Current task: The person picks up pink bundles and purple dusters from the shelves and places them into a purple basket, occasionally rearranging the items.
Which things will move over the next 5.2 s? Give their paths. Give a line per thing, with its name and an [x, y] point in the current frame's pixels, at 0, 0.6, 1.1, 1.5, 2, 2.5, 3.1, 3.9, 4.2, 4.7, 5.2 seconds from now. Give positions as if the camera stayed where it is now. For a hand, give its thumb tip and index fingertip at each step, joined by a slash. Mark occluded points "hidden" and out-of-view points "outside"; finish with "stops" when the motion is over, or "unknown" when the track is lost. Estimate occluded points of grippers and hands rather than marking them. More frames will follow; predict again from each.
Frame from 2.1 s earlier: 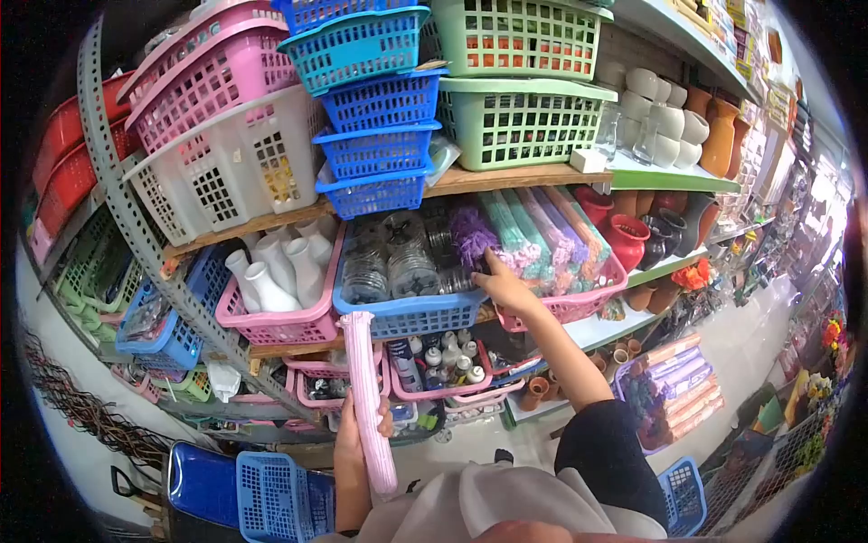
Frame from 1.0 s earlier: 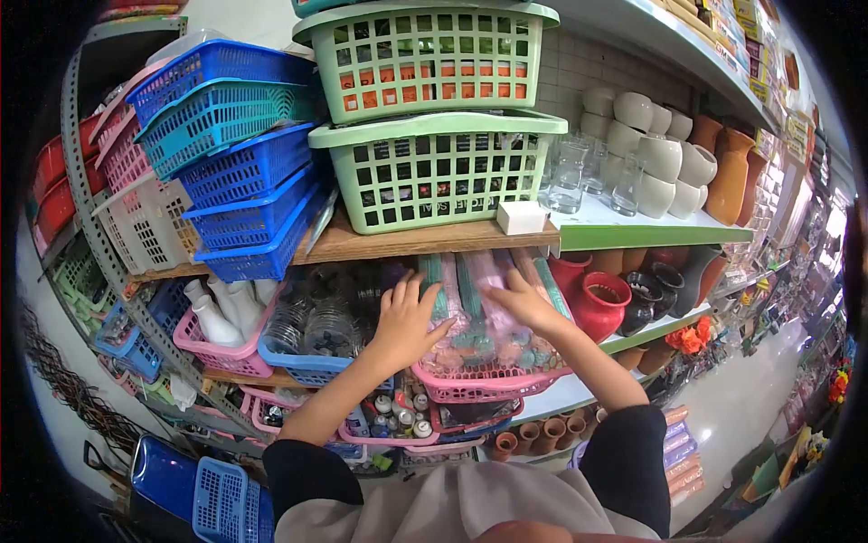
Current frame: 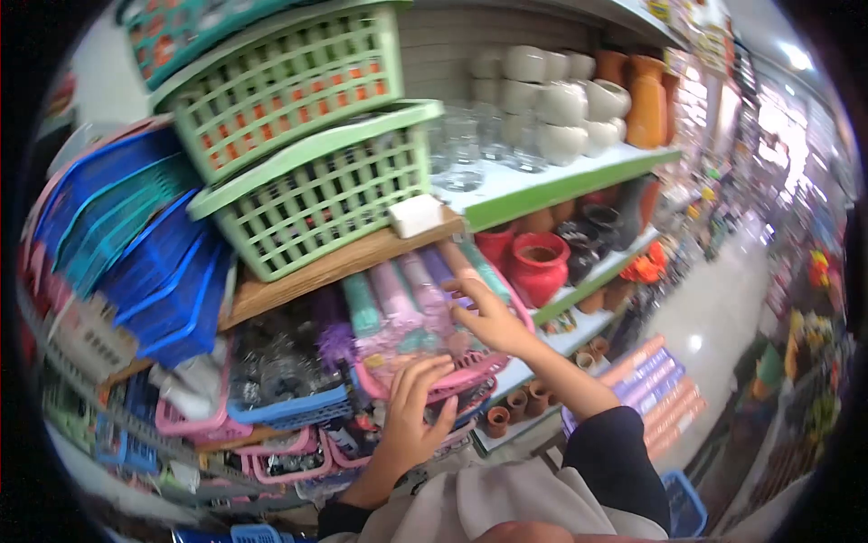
purple and brown duster: [330, 319] [330, 319] [330, 319] [330, 319] [330, 319] [330, 319] [321, 307] [301, 473] [310, 528] [327, 473] [351, 540]
peach wrapped bundle: [631, 361] [631, 361] [646, 354] [651, 355] [604, 382] [359, 500] outside [264, 542] [254, 541] [282, 540] [294, 525]
left hand: [455, 399]/[449, 367] [612, 410]/[613, 399] [624, 386]/[617, 363] [620, 383]/[619, 365] [560, 428]/[559, 405] outside/[347, 524] outside outside outside outside/[299, 540] [285, 526]/[320, 531]
right hand: [451, 309]/[448, 286] [647, 432]/[648, 430] [642, 429]/[656, 418] unknown

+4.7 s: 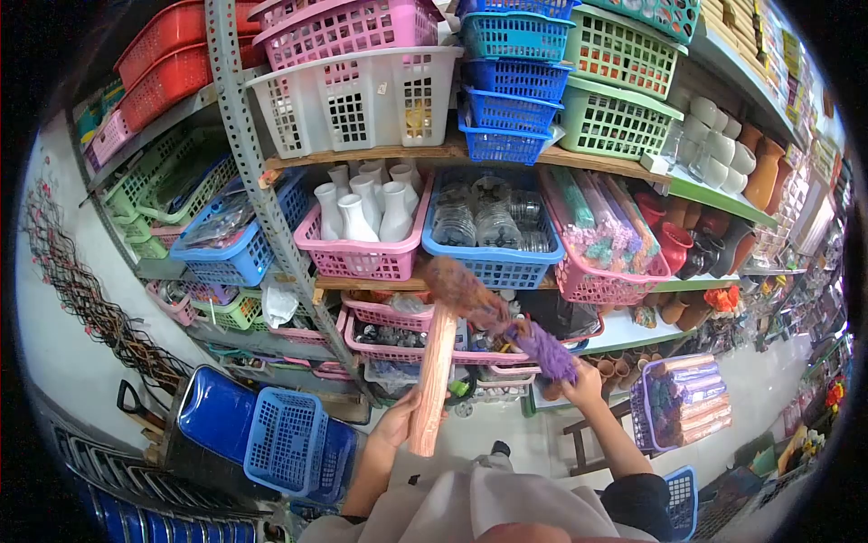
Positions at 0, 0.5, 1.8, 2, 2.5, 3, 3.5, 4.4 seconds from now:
purple and brown duster: [505, 323] [481, 402] [525, 411] [548, 372] [510, 431] [515, 396] [564, 235] [537, 203]
peach wrapped bundle: [434, 377] [456, 363] [513, 372] [509, 372] [512, 359] [488, 369] [461, 351] [618, 248]
left hand: [415, 393]/[437, 387] [436, 366]/[468, 381] [497, 367]/[518, 381] [497, 364]/[517, 374] [494, 361]/[515, 376] [478, 361]/[496, 376] [448, 345]/[471, 354] [623, 252]/[615, 224]
right hand: [559, 383]/[562, 360] [561, 419]/[559, 399] [592, 439]/[596, 418] [591, 429]/[599, 407] [584, 438]/[583, 418] [576, 424]/[582, 405] [579, 290]/[574, 281] [622, 219]/[609, 222]

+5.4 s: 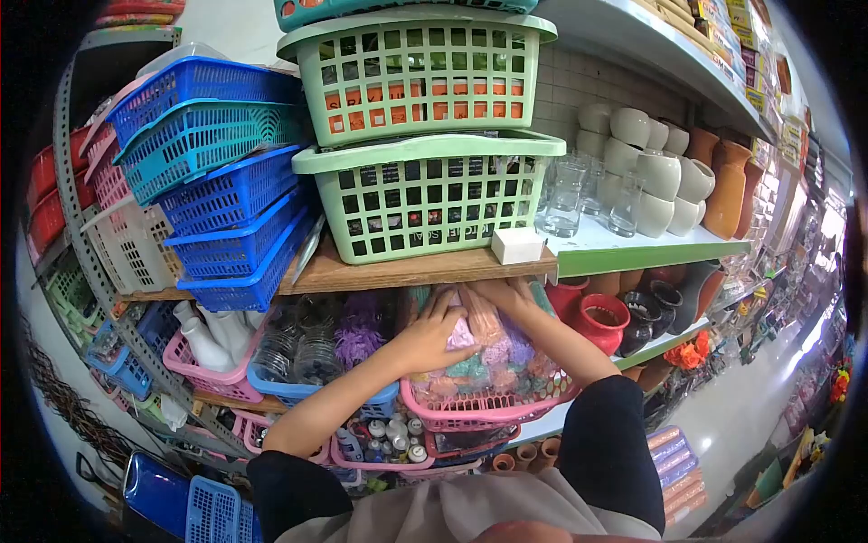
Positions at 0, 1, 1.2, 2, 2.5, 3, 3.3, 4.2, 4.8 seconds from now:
peach wrapped bundle: [685, 508] [685, 508] [685, 508] [685, 508] [685, 508] [673, 518] [672, 518] [576, 488] [372, 432]
left hand: [471, 345]/[460, 308] [442, 322]/[426, 288] [424, 303]/[420, 281] [451, 457]/[460, 428] [555, 522]/[558, 522] [644, 520]/[650, 515] [636, 525]/[645, 516] [524, 529]/[545, 515] [318, 490]/[350, 463]
right hand: [460, 273]/[464, 253] [457, 273]/[462, 262] [460, 274]/[462, 260] [557, 414]/[558, 402] outside/[612, 542] [657, 524]/[670, 535] [652, 523]/[664, 533] [537, 524]/[556, 517] [405, 383]/[416, 373]

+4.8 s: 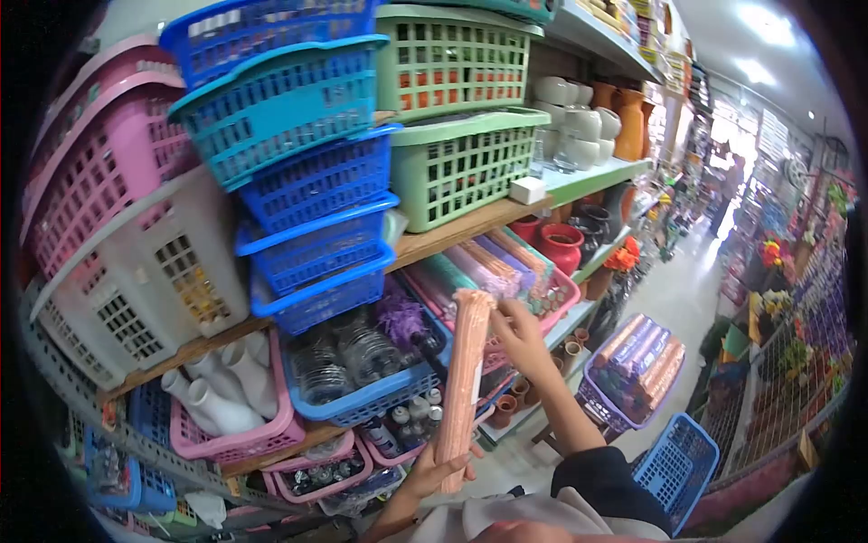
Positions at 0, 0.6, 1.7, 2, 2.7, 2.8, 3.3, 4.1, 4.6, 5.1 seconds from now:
purple and brown duster: [395, 305] [413, 307] [605, 487] [651, 502] [662, 523] [648, 531] outside [583, 533] [599, 439] [600, 402]
peach wrapped bundle: [462, 388] [376, 439] [635, 441] [670, 488] [657, 532] [651, 530] [668, 523] [639, 464] [590, 427] [569, 426]
left hand: [469, 459]/[465, 424] [397, 487]/[407, 473] [563, 450]/[581, 453] [600, 482]/[608, 497] [595, 510]/[610, 517] [593, 509]/[604, 516] [600, 515]/[609, 518] [590, 460]/[607, 462] [553, 440]/[563, 441] [539, 418]/[556, 426]
right hand: [495, 318]/[493, 310] [438, 352]/[449, 327] outside/[644, 524] outside outside outside outside outside/[645, 541] [645, 494]/[644, 483] [631, 476]/[630, 467]

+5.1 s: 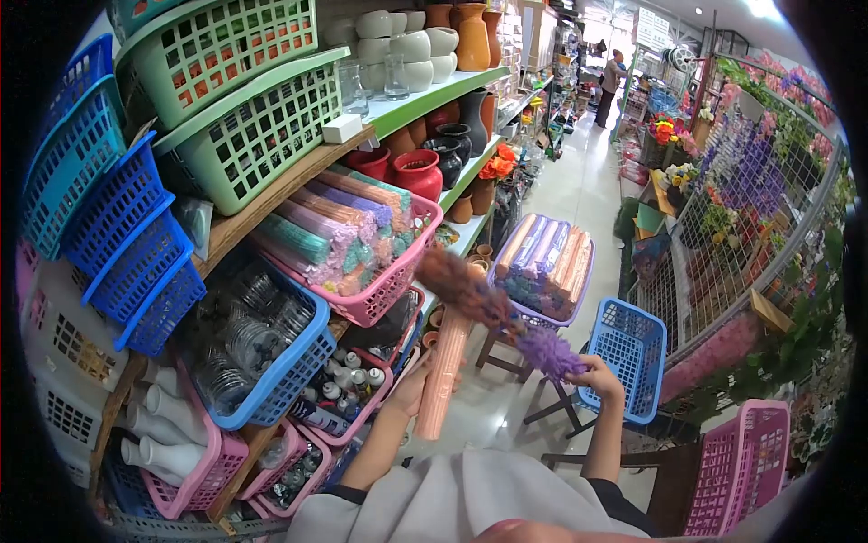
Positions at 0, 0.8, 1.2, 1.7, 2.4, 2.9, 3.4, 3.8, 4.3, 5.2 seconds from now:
purple and brown duster: [502, 315] [472, 369] [454, 434] [307, 332] [258, 298] stops
peach wrapped bundle: [446, 356] [428, 364] [404, 364] [317, 427] [293, 434] [342, 317] [406, 189] [356, 194] [343, 204] [341, 201]
left hand: [432, 352]/[458, 354] [408, 367]/[436, 365] [385, 374]/[412, 371] [302, 441]/[341, 426] [282, 452]/[310, 430] [349, 358]/[319, 312] [376, 288]/[360, 259] [373, 218]/[362, 194] [373, 233]/[372, 195] [466, 233]/[463, 216]
right hand: [567, 380]/[563, 370] [555, 395]/[545, 385] [540, 410]/[528, 404] [407, 361]/[398, 350] [290, 338]/[277, 307] [366, 329]/[348, 304] [414, 183]/[402, 184] [334, 184]/[326, 178] [325, 194]/[317, 185] [460, 192]/[453, 193]

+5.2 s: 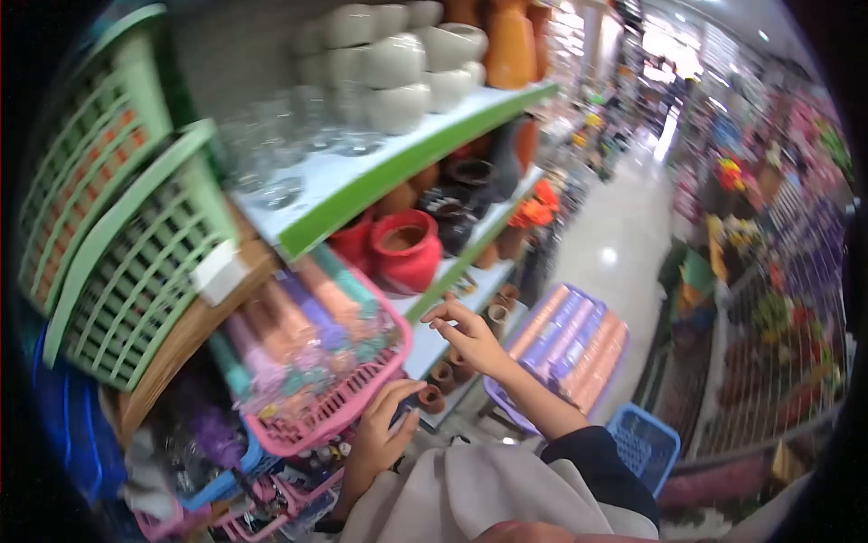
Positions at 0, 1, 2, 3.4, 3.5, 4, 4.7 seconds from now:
purple and brown duster: [203, 424] [203, 424] [203, 424] [201, 428] [206, 436] [314, 471] [403, 461]
peach wrapped bundle: [602, 364] [606, 354] [473, 340] outside outside outside outside
left hand: [419, 414]/[421, 386] [581, 377]/[591, 360] [465, 380]/[466, 363] outside outside outside outside
right hand: [436, 326]/[427, 321] [587, 375]/[603, 377] [474, 380]/[475, 368] [225, 468]/[228, 440] [234, 480]/[232, 447] [447, 537]/[437, 523] [509, 512]/[502, 504]

